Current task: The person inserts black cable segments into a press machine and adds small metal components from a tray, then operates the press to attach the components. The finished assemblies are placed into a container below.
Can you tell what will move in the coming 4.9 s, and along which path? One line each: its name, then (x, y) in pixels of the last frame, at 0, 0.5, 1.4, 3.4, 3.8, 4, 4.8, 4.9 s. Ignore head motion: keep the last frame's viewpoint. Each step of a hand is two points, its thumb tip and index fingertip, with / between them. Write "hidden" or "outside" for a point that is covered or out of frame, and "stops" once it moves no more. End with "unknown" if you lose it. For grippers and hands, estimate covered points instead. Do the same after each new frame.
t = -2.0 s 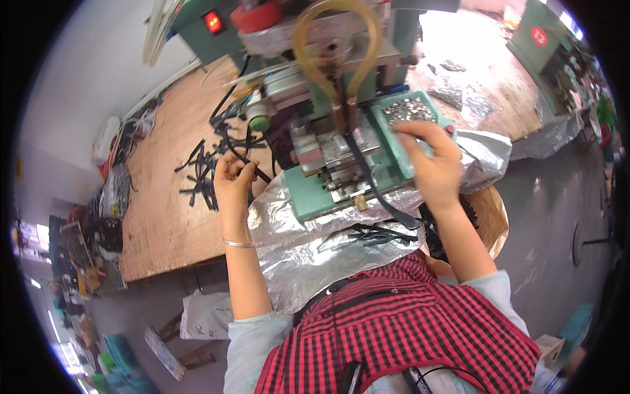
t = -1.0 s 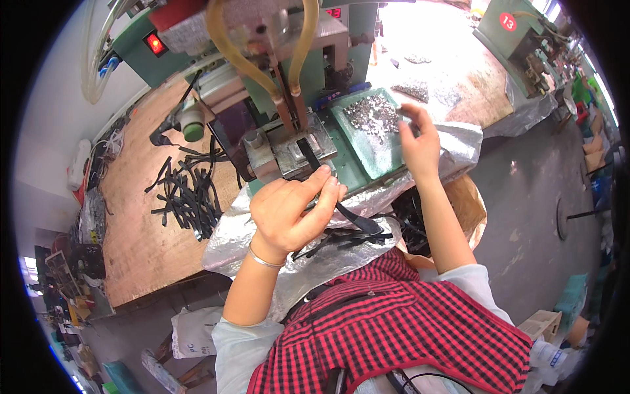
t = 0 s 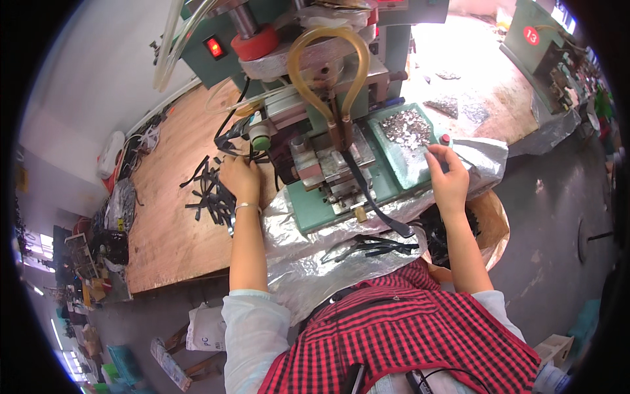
black strap segment: hidden (248, 187) (371, 209) (366, 201) hidden hidden hidden hidden
black strap segment: hidden hidden hidden (261, 182) (368, 189) (377, 206) (370, 198) (370, 198)
left hand: (250, 161)/(242, 162) (240, 174)/(239, 169) (371, 197)/(374, 192) (248, 179)/(249, 176) (373, 204)/(372, 200) (370, 201)/(375, 198) (299, 231)/(290, 220) (239, 216)/(231, 207)
right hand: (429, 157)/(432, 150) (394, 154)/(394, 144) (411, 131)/(410, 106) (353, 146)/(359, 122) (391, 142)/(381, 123) (424, 148)/(413, 137) (436, 152)/(437, 149) (432, 149)/(434, 145)

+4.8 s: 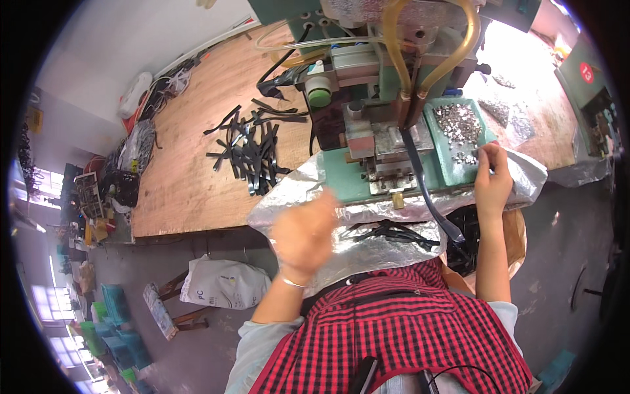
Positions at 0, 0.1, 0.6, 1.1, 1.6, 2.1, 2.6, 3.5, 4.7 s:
black strap segment: hidden hidden hidden (275, 123) (377, 164) (400, 193) (416, 186) (416, 186) hidden
black strap segment: hidden hidden hidden hidden hidden hidden hidden (291, 134) (405, 193)
left hand: (328, 205)/(322, 191) (264, 176)/(257, 165) (268, 137)/(271, 131) (293, 129)/(294, 131) (389, 189)/(395, 183) (414, 185)/(420, 180) (300, 206)/(291, 192) (288, 127)/(284, 125) (417, 188)/(423, 182)
right hand: (481, 153)/(482, 150) (478, 149)/(480, 145) (495, 174)/(497, 168) (418, 127)/(421, 110) (416, 151)/(421, 98) (461, 146)/(462, 140) (459, 144)/(462, 140) (456, 145)/(456, 135) (486, 162)/(486, 155)

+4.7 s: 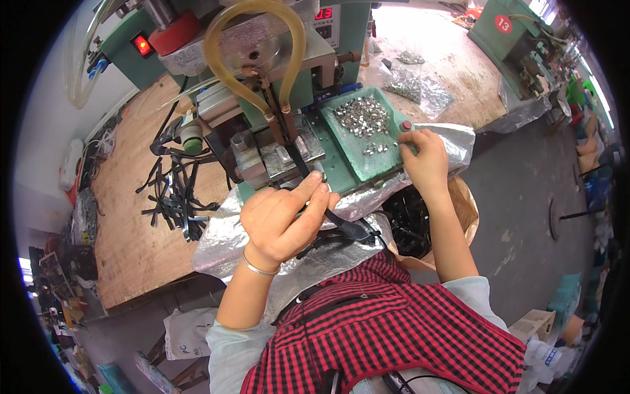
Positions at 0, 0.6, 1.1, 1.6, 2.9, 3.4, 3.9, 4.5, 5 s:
black strap segment: hidden hidden hidden (201, 185) (321, 196) (321, 196) (321, 196) hidden hidden
black strap segment: hidden hidden hidden hidden hidden hidden (191, 172) (201, 199) (318, 197)
left hand: (325, 195)/(325, 189) (142, 209)/(138, 202) (199, 179)/(193, 182) (195, 179)/(201, 182) (287, 235)/(284, 225) (208, 171)/(206, 171) (188, 179)/(186, 167) (201, 201)/(197, 190) (326, 193)/(325, 187)
right hand: (404, 145)/(402, 139) (402, 143)/(402, 138) (398, 147)/(400, 142) (318, 131)/(316, 121) (371, 137)/(375, 136) (378, 138)/(378, 130) (398, 154)/(397, 145) (295, 143)/(299, 105) (400, 120)/(403, 104)

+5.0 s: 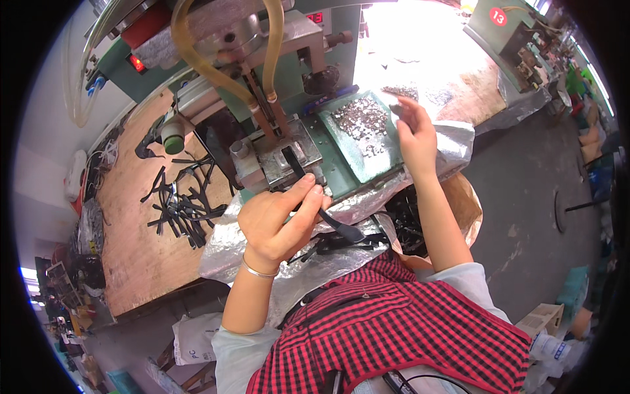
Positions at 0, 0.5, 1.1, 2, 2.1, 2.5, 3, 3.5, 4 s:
black strap segment: hidden hidden (198, 211) (197, 202) (201, 223) (317, 204) stops
left hand: (323, 197)/(321, 191) (323, 228)/(313, 211) (200, 217)/(197, 208) (199, 202)/(195, 196) (213, 206)/(201, 198) (317, 190)/(318, 182) (313, 200)/(313, 183) (195, 193)/(189, 195) (194, 203)/(194, 203)
right hand: (396, 120)/(398, 103) (381, 144)/(387, 145) (384, 144)/(384, 137) (290, 146)/(298, 116) (287, 148)/(295, 115) (373, 113)/(375, 90) (377, 153)/(381, 148) (378, 140)/(377, 134) (415, 161)/(415, 154)

